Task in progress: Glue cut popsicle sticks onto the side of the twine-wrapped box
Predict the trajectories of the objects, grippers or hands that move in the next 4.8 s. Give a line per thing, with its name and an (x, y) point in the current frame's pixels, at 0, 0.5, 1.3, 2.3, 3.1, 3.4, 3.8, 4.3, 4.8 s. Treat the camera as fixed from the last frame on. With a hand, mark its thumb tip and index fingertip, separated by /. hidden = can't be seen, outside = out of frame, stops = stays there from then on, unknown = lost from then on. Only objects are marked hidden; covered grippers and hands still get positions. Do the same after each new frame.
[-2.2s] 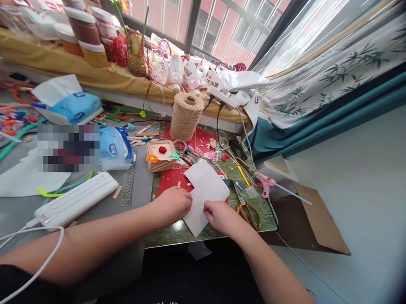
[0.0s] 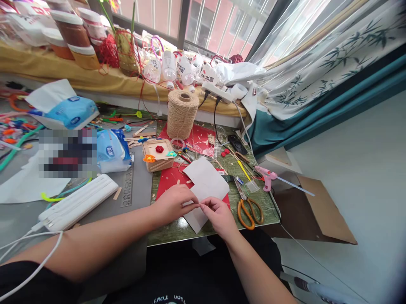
left hand: (199, 207)/(197, 204) (189, 204)/(189, 206) (191, 204)/(186, 206) (195, 194)/(194, 197) (190, 204)/(194, 195) (189, 205)/(195, 195) (193, 206)/(197, 202) stops
right hand: (200, 204)/(200, 207) (198, 199)/(194, 198) (200, 200)/(203, 200) (201, 199)/(199, 202) (195, 205)/(193, 209) (204, 211)/(200, 213) (206, 197)/(202, 198) (203, 196)/(206, 197) (206, 201)/(209, 202)

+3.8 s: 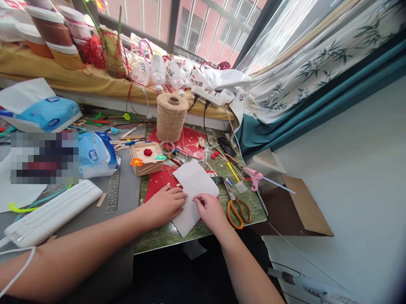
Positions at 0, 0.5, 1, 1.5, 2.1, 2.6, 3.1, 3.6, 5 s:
left hand: (183, 209)/(187, 205) (182, 210)/(187, 206) (182, 211)/(187, 206) (184, 210)/(189, 202) (186, 201)/(184, 202) (186, 203)/(187, 201) (182, 195)/(183, 199) (180, 187)/(179, 189) (184, 221)/(180, 224)
right hand: (196, 200)/(193, 201) (194, 198)/(197, 199) (196, 204)/(200, 204) (202, 194)/(203, 195) (188, 203)/(187, 205) (190, 203)/(189, 205) (207, 199)/(207, 201) (204, 201)/(202, 197) (221, 185)/(222, 188)

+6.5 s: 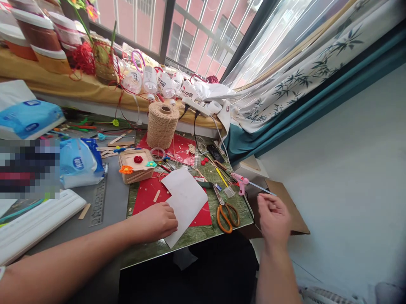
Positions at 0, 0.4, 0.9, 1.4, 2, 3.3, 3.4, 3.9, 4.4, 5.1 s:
left hand: (175, 229)/(170, 232) (177, 224)/(179, 225) (176, 229)/(179, 222) (174, 231)/(176, 221) (175, 228)/(183, 217) (179, 216)/(180, 211) (179, 216)/(177, 213) (174, 202)/(175, 204) (175, 217)/(182, 209) (181, 208)/(179, 205)
right hand: (260, 196)/(259, 195) (224, 197)/(224, 201) (196, 202)/(195, 205) (189, 199)/(188, 199) (190, 199)/(188, 200) (182, 209)/(183, 211) (180, 212)/(181, 213) (202, 198)/(200, 200) (187, 200)/(187, 204) (182, 204)/(183, 207)

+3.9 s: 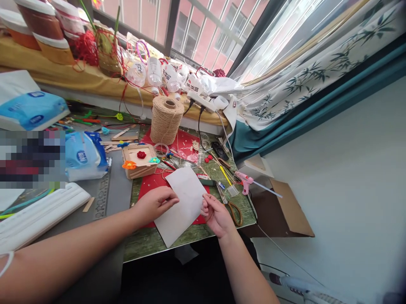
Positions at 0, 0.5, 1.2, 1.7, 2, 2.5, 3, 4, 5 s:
left hand: (177, 199)/(177, 202) (177, 214)/(185, 206) (183, 206)/(182, 202) (180, 209)/(184, 206) (178, 214)/(187, 203) (178, 213)/(186, 203) (182, 205)/(184, 199) (178, 209)/(185, 199) (177, 202)/(178, 200)
right hand: (205, 196)/(203, 198) (190, 197)/(190, 201) (185, 202)/(186, 205) (198, 194)/(198, 196) (190, 194)/(186, 193) (192, 203)/(193, 206) (187, 202)/(186, 204) (189, 198)/(187, 201) (178, 200)/(180, 203)

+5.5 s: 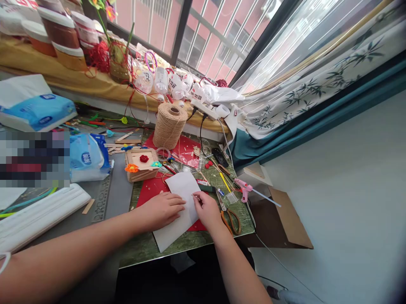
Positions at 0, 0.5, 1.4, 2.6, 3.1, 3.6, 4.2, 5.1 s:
left hand: (179, 215)/(186, 211) (176, 217)/(183, 212) (180, 217)/(175, 218) (178, 220)/(182, 211) (175, 222)/(182, 212) (176, 220)/(182, 211) (179, 212)/(182, 204) (180, 224)/(187, 211)
right hand: (194, 199)/(192, 197) (187, 201)/(186, 205) (182, 224)/(182, 224) (192, 210)/(191, 213) (188, 197)/(185, 196) (192, 208)/(192, 210) (185, 207)/(186, 209) (193, 198)/(190, 197)

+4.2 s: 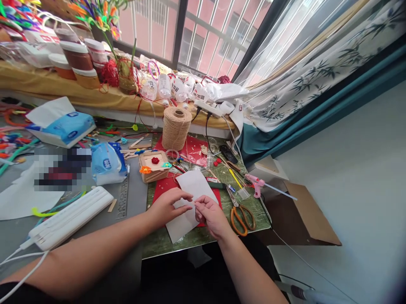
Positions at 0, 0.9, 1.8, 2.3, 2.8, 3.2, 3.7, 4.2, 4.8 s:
left hand: (191, 207)/(193, 199) (193, 219)/(199, 207) (194, 217)/(193, 210) (194, 219)/(197, 212) (193, 217)/(198, 212) (192, 218)/(198, 212) (193, 219)/(196, 213) (193, 222)/(198, 213) (193, 225)/(199, 213)
right hand: (196, 202)/(197, 205) (203, 194)/(201, 193) (212, 199)/(209, 199) (201, 205)/(204, 203) (200, 206)/(203, 203) (202, 206)/(206, 202) (205, 208)/(208, 209) (201, 207)/(203, 206) (205, 204)/(206, 202)

